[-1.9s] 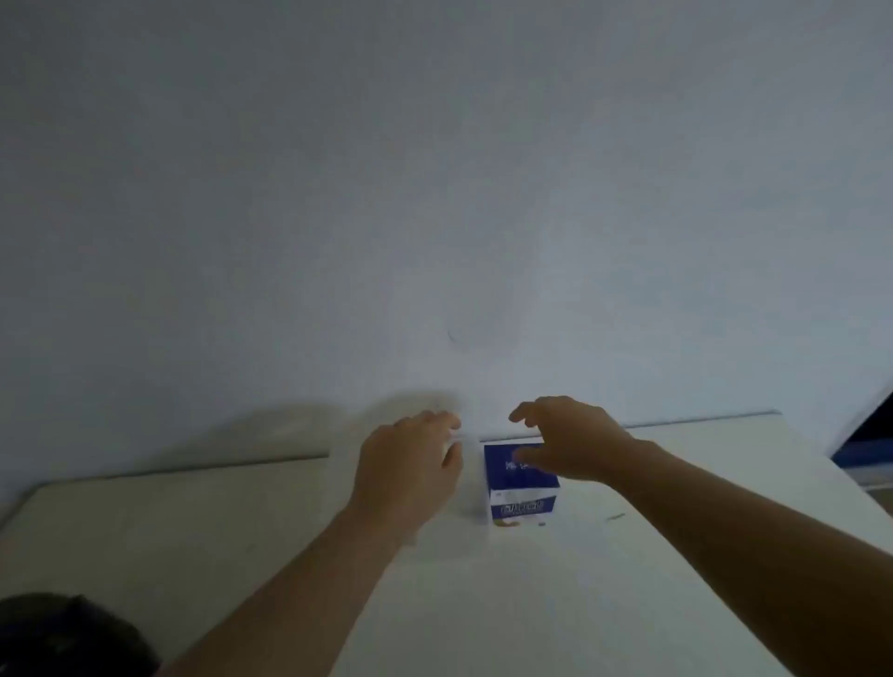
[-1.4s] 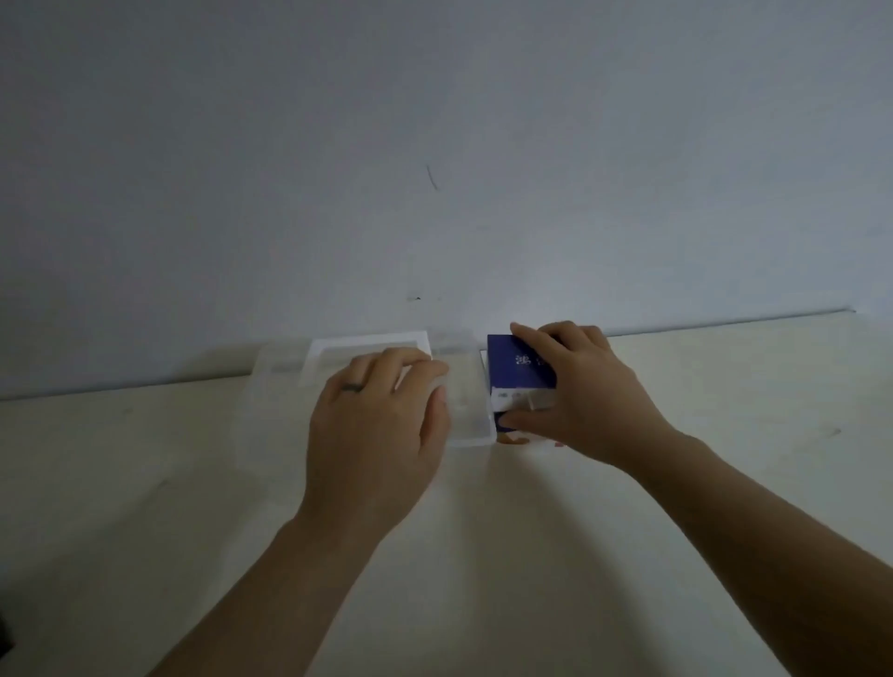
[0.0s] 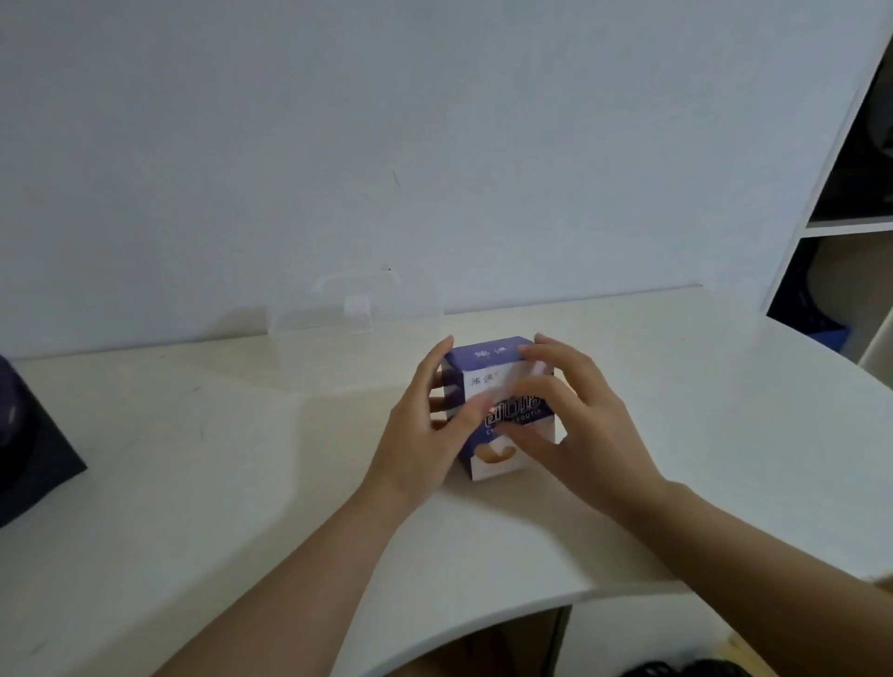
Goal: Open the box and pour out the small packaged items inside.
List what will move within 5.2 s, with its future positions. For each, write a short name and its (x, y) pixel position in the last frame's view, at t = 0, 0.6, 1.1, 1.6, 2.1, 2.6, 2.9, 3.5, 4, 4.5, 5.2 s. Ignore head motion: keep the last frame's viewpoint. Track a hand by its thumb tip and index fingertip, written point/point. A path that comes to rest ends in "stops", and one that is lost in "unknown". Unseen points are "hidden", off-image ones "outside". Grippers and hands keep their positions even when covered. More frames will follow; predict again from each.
blue and white cardboard bandage box: (498, 408) (444, 398) (453, 395) (462, 413) (454, 418) (448, 428) (475, 425) (474, 413) (473, 406) (462, 406) (469, 416)
heap of wrapped bandages: hidden hidden hidden hidden hidden hidden (485, 388) (487, 381) (474, 368) (460, 368) (464, 378)
left hand: (491, 395)/(461, 333) (428, 361)/(419, 342) (427, 358)/(417, 338) (475, 345)/(468, 353) (464, 357)/(468, 361) (452, 334)/(452, 330) (478, 362)/(441, 289) (487, 369)/(480, 336) (454, 352)/(448, 301) (429, 332)/(407, 334) (467, 424)/(455, 320)
right hand: (500, 414)/(513, 385) (449, 394)/(440, 378) (429, 331)/(448, 330) (439, 337)/(445, 330) (462, 382)/(453, 359) (454, 324)/(464, 377) (482, 294)/(470, 344) (462, 314)/(452, 312) (469, 358)/(452, 337) (469, 351)/(486, 351) (504, 350)/(486, 382)

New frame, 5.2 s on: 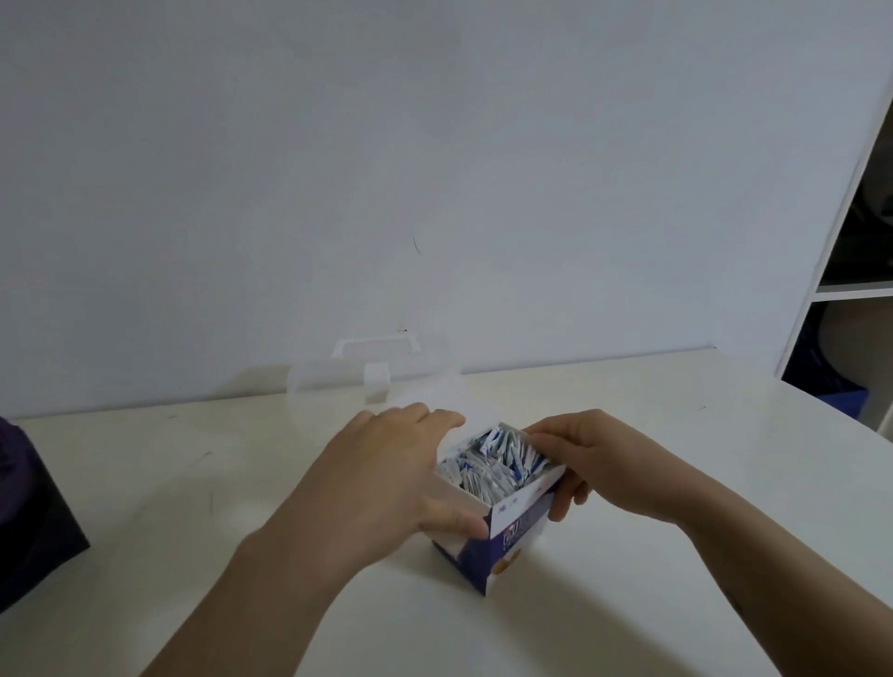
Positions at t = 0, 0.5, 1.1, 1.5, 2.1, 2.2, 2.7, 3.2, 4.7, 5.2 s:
blue and white cardboard bandage box: (498, 510) (492, 518) (469, 472) (454, 477) (457, 479) (451, 473) (437, 471) (429, 465) (432, 456) (447, 455)
heap of wrapped bandages: (491, 465) (521, 489) (505, 431) (545, 461) (530, 494) (522, 472) (550, 486) (548, 469) (556, 464) (592, 441)
left hand: (496, 518)/(481, 401) (549, 558)/(503, 382) (516, 502)/(468, 358) (497, 500)/(459, 360) (503, 506)/(479, 364) (495, 501)/(466, 359) (481, 491)/(447, 356) (475, 491)/(438, 351) (476, 487)/(443, 348) (495, 510)/(477, 352)
right hand: (530, 431)/(512, 464) (515, 447)/(488, 454) (518, 412)/(527, 434) (587, 426)/(613, 412) (485, 466)/(522, 480) (507, 448)/(523, 468) (578, 453)/(587, 434) (524, 528)/(504, 462) (560, 430)/(557, 384) (476, 457)/(457, 446)

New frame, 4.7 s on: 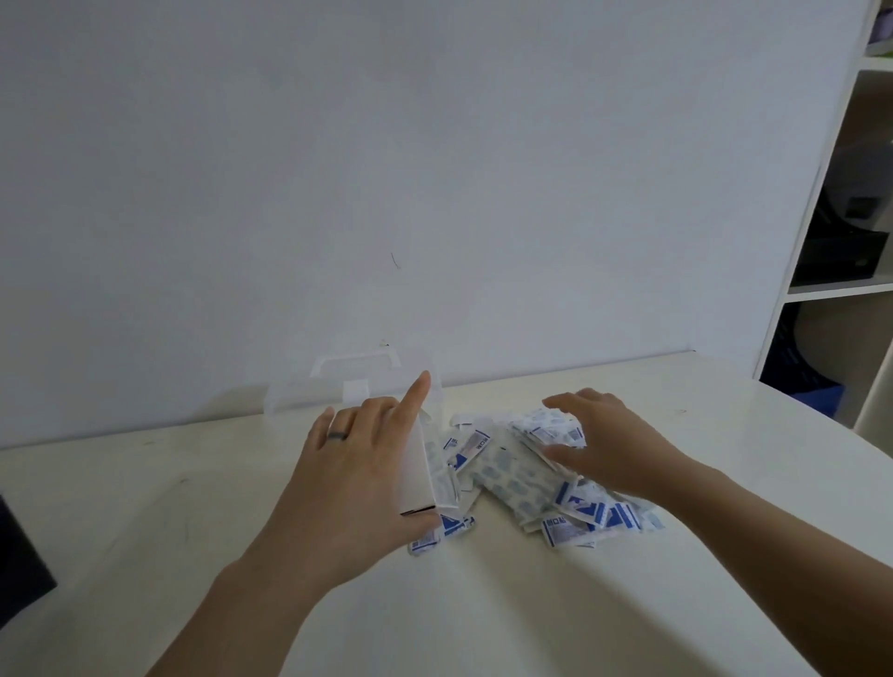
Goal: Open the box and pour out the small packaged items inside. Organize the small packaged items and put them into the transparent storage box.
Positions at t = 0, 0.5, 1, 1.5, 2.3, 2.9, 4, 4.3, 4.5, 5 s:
blue and white cardboard bandage box: (414, 475) (430, 472) (402, 433) (452, 440) (700, 418) (716, 418) stops
transparent plastic storage box: (354, 396) (354, 396) (354, 396) (354, 396) (354, 396) (354, 396) (322, 408) (320, 412) (312, 407) (312, 412)
heap of wrapped bandages: (537, 477) (569, 456) (569, 456) (569, 456) (539, 479) (552, 480) (477, 499) stops
left hand: (456, 506)/(416, 368) (475, 529)/(453, 369) (442, 489)/(392, 340) (494, 515)/(397, 339) (576, 508)/(563, 446) (534, 465)/(531, 413) (322, 410)/(315, 374) (308, 401)/(292, 368) (305, 391)/(261, 350) (249, 421)/(241, 374)
right hand: (541, 442)/(538, 395) (457, 475)/(437, 464) (500, 420)/(539, 445) (478, 518)/(474, 361) (672, 425)/(761, 412) (686, 395)/(706, 370) (360, 397)/(349, 378) (362, 358)/(355, 358) (361, 335)/(342, 328) (324, 268)/(324, 271)

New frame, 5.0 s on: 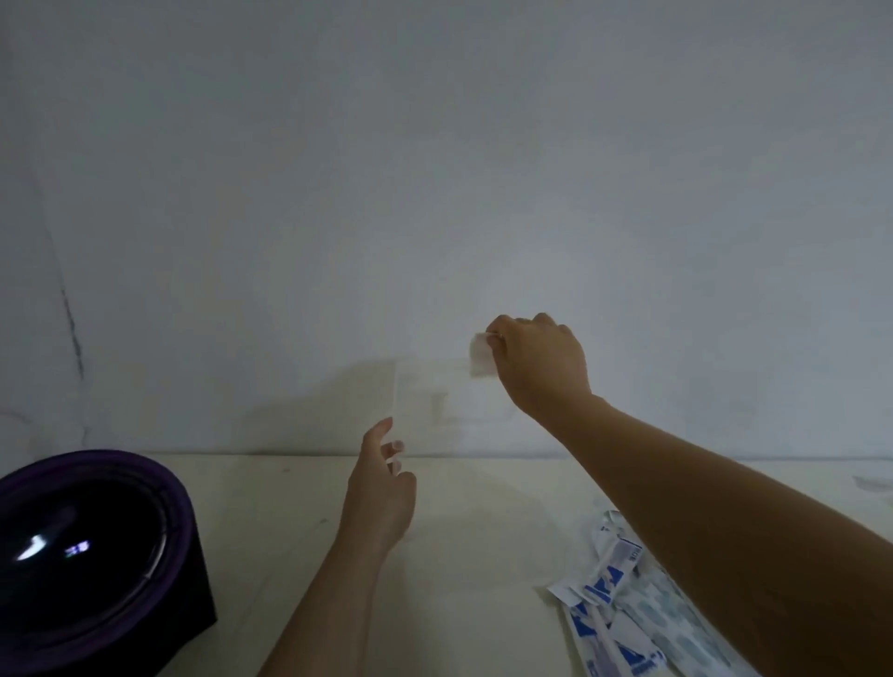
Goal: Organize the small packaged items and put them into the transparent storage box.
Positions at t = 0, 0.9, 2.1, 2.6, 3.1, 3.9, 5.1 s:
transparent plastic storage box: (481, 482) (428, 536) (453, 545) stops
white and pale blue wrapped bandage: hidden hidden hidden (602, 588) (603, 663) (546, 608) (523, 571)
small stack of blue and white wrapped bandages: hidden hidden hidden (695, 557) (654, 573) (600, 617) (584, 525)
left hand: (399, 474)/(393, 421) (338, 480)/(355, 434) outside/(667, 645) (589, 566)/(614, 540) (632, 564)/(647, 573) (533, 519)/(572, 517) (580, 528)/(567, 534)
right hand: (500, 325)/(492, 327) (466, 479)/(466, 451) outside/(659, 664) (744, 562)/(718, 547) (664, 585)/(654, 571) (666, 660)/(650, 648) (636, 664)/(613, 607)

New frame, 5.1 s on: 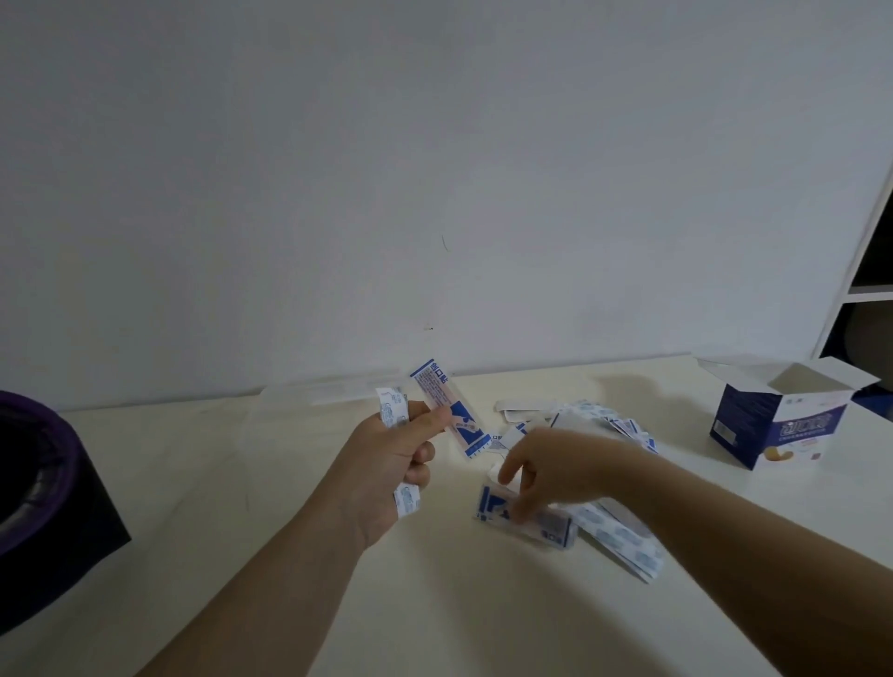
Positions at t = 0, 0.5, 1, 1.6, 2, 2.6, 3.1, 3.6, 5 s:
white and pale blue wrapped bandage: (399, 449) (370, 401) (417, 431) (424, 469) (419, 444) (423, 463) (427, 438) (432, 470) (400, 469)
small stack of blue and white wrapped bandages: (451, 408) (423, 397) (486, 444) (489, 440) (479, 446) (477, 443) (480, 446) (478, 493) (444, 439)
left hand: (449, 411)/(435, 416) (417, 394)/(410, 412) (461, 435)/(470, 445) (475, 441)/(488, 433) (476, 444)/(478, 421) (471, 428)/(474, 424) (487, 431)/(479, 435) (466, 490)/(460, 492) (439, 438)/(441, 448)
right hand: (503, 512)/(493, 478) (498, 476)/(527, 480) (497, 434)/(481, 437) (497, 441)/(481, 441) (491, 447)/(475, 450) (487, 433)/(465, 443) (476, 432)/(460, 442) (484, 491)/(477, 496) (564, 512)/(585, 500)

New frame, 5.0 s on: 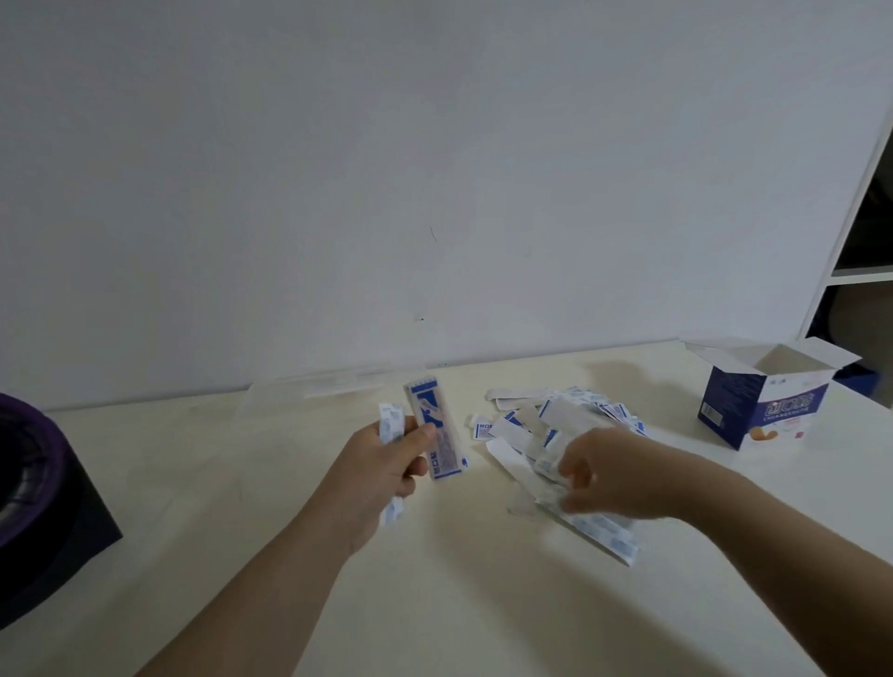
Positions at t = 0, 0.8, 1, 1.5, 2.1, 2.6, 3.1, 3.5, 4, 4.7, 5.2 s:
white and pale blue wrapped bandage: (392, 458) (425, 480) (435, 480) (444, 495) (425, 488) (440, 457) (452, 470) (412, 452) (408, 455) (424, 482) (435, 489)
small stack of blue and white wrapped bandages: (435, 427) (474, 457) (485, 460) (461, 454) (541, 417) (564, 429) (490, 481) (453, 466) (448, 468) (471, 471) (475, 454)
left hand: (431, 427)/(432, 436) (467, 457)/(473, 469) (495, 447)/(494, 465) (474, 432)/(495, 438) (436, 437)/(432, 385) (483, 450)/(491, 437) (497, 473)/(496, 477) (452, 454)/(438, 471) (447, 451)/(444, 462) (465, 449)/(457, 460) (467, 458)/(473, 466)
right hand: (555, 495)/(576, 484) (527, 448)/(510, 462) (490, 451)/(460, 461) (456, 454)/(462, 487) (530, 424)/(527, 389) (537, 440)/(526, 427) (466, 512)/(439, 498) (563, 467)/(569, 425) (603, 462)/(606, 478) (506, 446)/(494, 452) (486, 482)/(493, 480)

